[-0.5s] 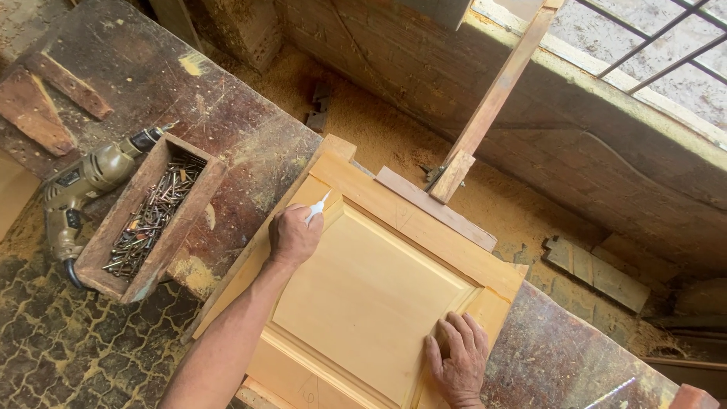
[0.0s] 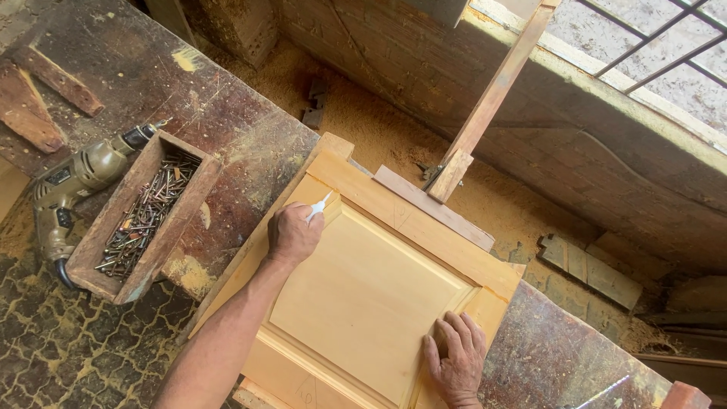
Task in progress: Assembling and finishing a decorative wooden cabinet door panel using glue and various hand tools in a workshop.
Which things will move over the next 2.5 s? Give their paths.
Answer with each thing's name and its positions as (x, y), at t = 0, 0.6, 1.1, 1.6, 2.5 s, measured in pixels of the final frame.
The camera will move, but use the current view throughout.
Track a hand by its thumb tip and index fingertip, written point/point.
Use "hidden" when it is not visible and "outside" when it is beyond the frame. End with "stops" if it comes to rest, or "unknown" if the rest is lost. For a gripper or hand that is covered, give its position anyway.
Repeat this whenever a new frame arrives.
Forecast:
small white glue bottle: (317, 209) (282, 205) (192, 357) (200, 348) (222, 364)
left hand: (318, 212)/(310, 220) (285, 209)/(277, 216) (197, 359)/(196, 356) (202, 353)/(204, 359) (225, 369)/(223, 387)

